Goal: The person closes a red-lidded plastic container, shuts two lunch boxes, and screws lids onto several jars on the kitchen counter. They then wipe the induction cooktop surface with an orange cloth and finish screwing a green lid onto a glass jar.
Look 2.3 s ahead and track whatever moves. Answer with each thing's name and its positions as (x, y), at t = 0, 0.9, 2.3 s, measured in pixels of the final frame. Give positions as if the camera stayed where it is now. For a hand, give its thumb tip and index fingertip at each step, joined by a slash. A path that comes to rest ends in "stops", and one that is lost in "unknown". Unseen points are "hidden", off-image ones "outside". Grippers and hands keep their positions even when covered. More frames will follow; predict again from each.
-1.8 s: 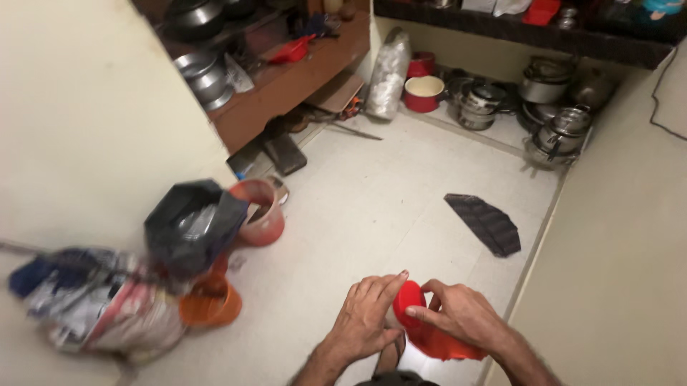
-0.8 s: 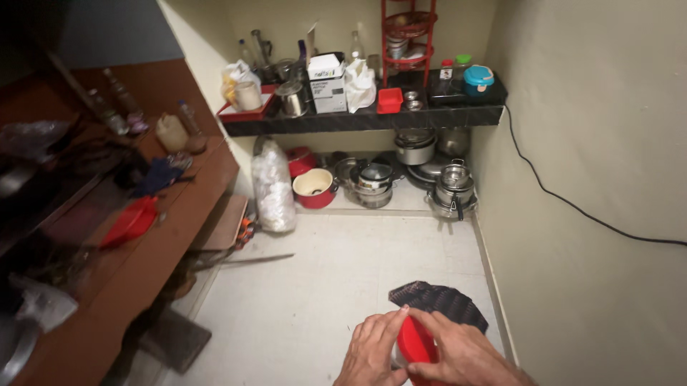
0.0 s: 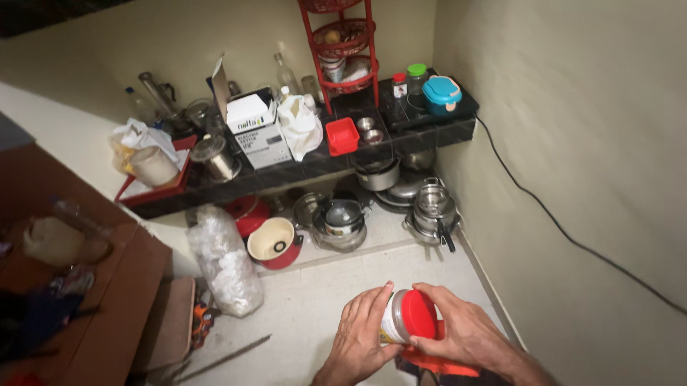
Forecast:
red-lidded jar with yellow label: (406, 317) (422, 178) (393, 56)
orange cloth: (438, 362) (443, 213) (424, 127)
left hand: (405, 347)/(388, 284) (422, 208)/(404, 167) (401, 70)/(382, 58)
right hand: (414, 341)/(417, 282) (421, 192)/(430, 169) (428, 108)/(436, 106)

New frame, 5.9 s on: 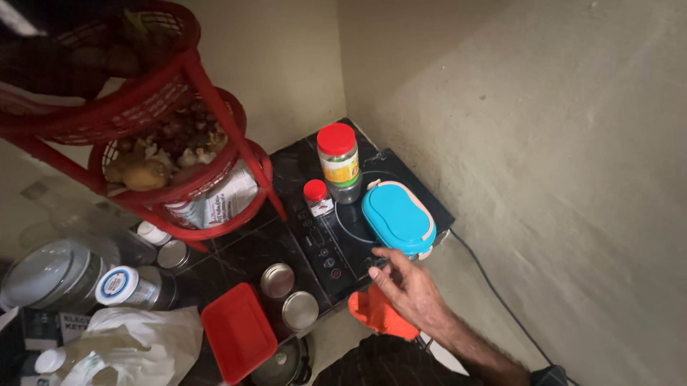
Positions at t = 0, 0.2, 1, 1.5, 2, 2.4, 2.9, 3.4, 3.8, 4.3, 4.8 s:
orange cloth: (380, 313) (381, 306) (375, 335) (423, 252) (445, 275) (451, 271) (443, 273) (435, 271) (429, 267) (469, 277) (443, 270)
turquoise lunch box top with pink handle: (397, 218) (397, 218) (397, 218) (397, 218) (397, 218) (401, 219) (399, 217) (395, 216) (399, 213) (443, 213) (416, 214)
blue divided lunch box tray: hidden hidden hidden hidden hidden hidden hidden hidden (366, 211) (391, 220) (344, 244)
right hand: (374, 271)/(376, 251) (377, 267)/(380, 247) (362, 318)/(358, 283) (429, 240)/(414, 225) (430, 245)/(441, 242) (432, 231)/(453, 221) (422, 239)/(434, 223) (419, 238)/(428, 218) (428, 233)/(430, 227) (470, 239)/(479, 233) (438, 234)/(447, 229)

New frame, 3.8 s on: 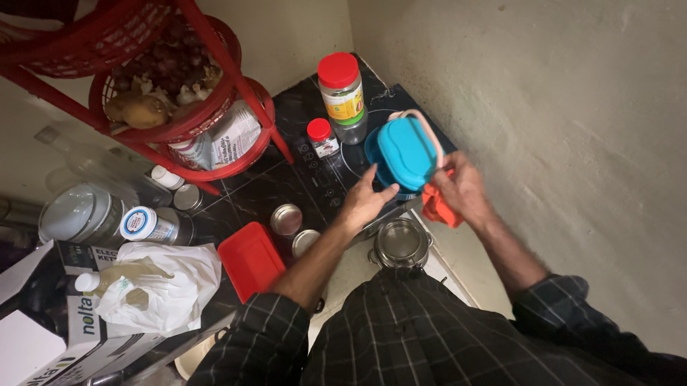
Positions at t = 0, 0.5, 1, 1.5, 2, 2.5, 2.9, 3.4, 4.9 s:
orange cloth: (439, 206) (480, 214) (454, 208) (437, 207) (450, 227) (443, 241) (427, 257) (406, 266) (336, 287)
turquoise lunch box top with pink handle: (410, 151) (456, 148) (427, 152) (410, 157) stops
blue divided lunch box tray: (376, 150) (402, 160) (352, 183) (324, 208) (340, 209) (355, 191) stops
red rectangular plastic box: (251, 259) (251, 259) (251, 259) (251, 259) (251, 259) (251, 259) (251, 259) (251, 259) (260, 271)
left hand: (396, 187)/(373, 165) (394, 180)/(390, 194) (330, 206)/(324, 211) (304, 233)/(299, 240) (326, 230)/(319, 233) (343, 211)/(338, 214) (300, 239)/(301, 244) (246, 285)/(235, 295) (251, 300)/(250, 302)
right hand: (440, 171)/(442, 165) (483, 175)/(494, 169) (450, 172)/(460, 167) (431, 173)/(440, 169) (448, 192)/(454, 188) (436, 207)/(440, 202) (415, 226)/(415, 222) (384, 246)/(382, 241) (304, 266)/(308, 260)

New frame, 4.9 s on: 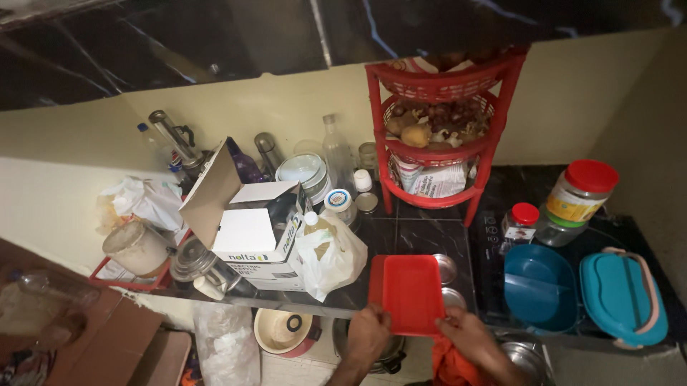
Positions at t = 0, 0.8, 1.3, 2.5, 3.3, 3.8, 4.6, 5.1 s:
orange cloth: (456, 363) outside outside (443, 365) (441, 373) (441, 371) (450, 383) (444, 373)
red rectangular plastic box: (412, 294) (435, 305) (435, 301) (401, 297) (337, 278) (337, 278) (337, 278) (362, 287)
red rectangular lid with white logo: (376, 281) (399, 293) (401, 291) (386, 286) (408, 291) (408, 288) (407, 292) (406, 297)
left hand: (388, 311)/(383, 313) (377, 302)/(367, 303) (376, 305)/(370, 306) (355, 301)/(351, 303) (381, 309)/(379, 311) (398, 296)/(399, 308) (383, 297)/(385, 297) (383, 300)/(381, 304)
right hand: (438, 320)/(440, 319) (479, 353)/(481, 342) (487, 350)/(488, 343) (435, 324)/(435, 319) (437, 332)/(436, 336) (430, 329)/(436, 328) (428, 336)/(438, 347) (433, 329)/(440, 335)

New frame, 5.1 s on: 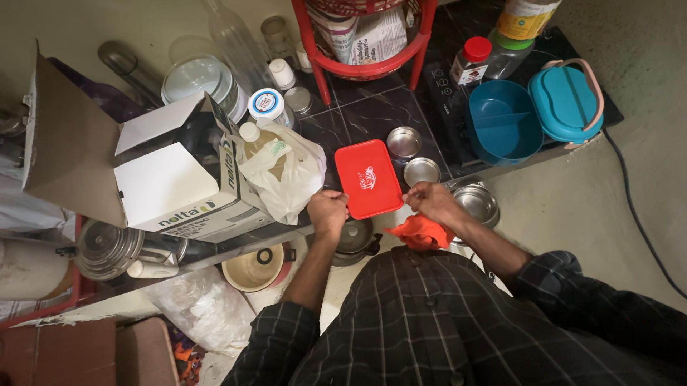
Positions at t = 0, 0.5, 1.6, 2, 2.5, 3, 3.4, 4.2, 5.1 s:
orange cloth: (422, 232) (419, 230) (411, 225) (414, 221) (406, 223) (455, 230) (447, 235) stops
red rectangular plastic box: (368, 181) (357, 186) (340, 195) (340, 193) (327, 204) (342, 246) (364, 237) (386, 242) (440, 243)
red rectangular lid with white logo: (368, 179) (368, 177) (373, 173) (374, 171) (375, 170) (403, 197) (389, 210) (390, 210) (392, 198)
left hand: (346, 192)/(345, 196) (351, 198)/(349, 202) (361, 197)/(357, 197) (361, 197)/(358, 197) (371, 198)/(369, 197) (344, 182)/(353, 192) (341, 185)/(356, 185) (345, 185)/(358, 187) (338, 181)/(360, 189)
right hand: (402, 199)/(408, 201) (403, 197)/(405, 196) (403, 185)/(404, 189) (404, 183)/(405, 188) (396, 180)/(395, 185) (429, 189)/(427, 187) (421, 194)/(414, 192) (420, 195)/(412, 192) (427, 190)/(420, 189)

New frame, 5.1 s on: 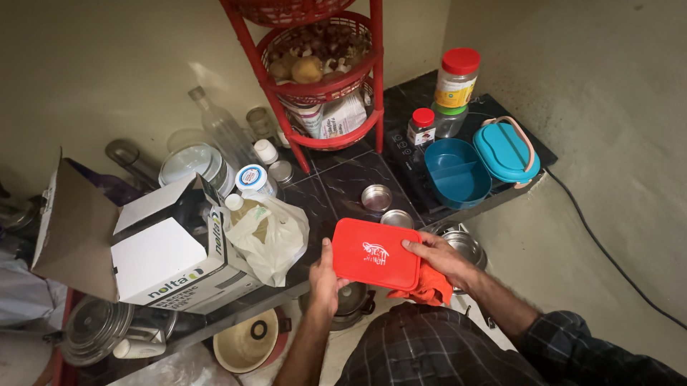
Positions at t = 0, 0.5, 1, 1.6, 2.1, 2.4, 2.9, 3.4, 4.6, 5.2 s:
red-lidded jar with yellow label: (456, 78) (456, 78) (456, 78) (456, 78) (456, 78) (456, 78) (456, 78) (456, 78) (456, 78) (468, 90)
orange cloth: (427, 286) (424, 279) (428, 273) (422, 265) (411, 265) (414, 268) (431, 265) (485, 253) (610, 223) (604, 226)
red rectangular plastic box: (376, 255) (376, 242) (380, 234) (383, 216) (374, 213) (377, 213) (393, 208) (450, 187) (593, 149) (582, 153)
red rectangular lid with white logo: (376, 253) (376, 240) (380, 231) (383, 213) (375, 211) (377, 211) (393, 206) (450, 185) (593, 147) (582, 151)
left hand: (325, 241)/(346, 248) (334, 241)/(348, 240) (348, 231)/(357, 233) (377, 238)/(378, 234) (384, 246)/(379, 237) (383, 246)/(380, 238) (394, 243)/(393, 233) (445, 224)/(442, 208) (518, 99)/(484, 73) (492, 80)/(463, 47)
right hand: (406, 242)/(401, 242) (408, 232)/(403, 232) (415, 225)/(409, 226) (417, 218)/(413, 219) (407, 217)/(404, 219) (411, 217)/(407, 221) (435, 213)/(421, 223) (494, 201)/(478, 208) (637, 170)/(608, 179) (628, 172)/(599, 181)

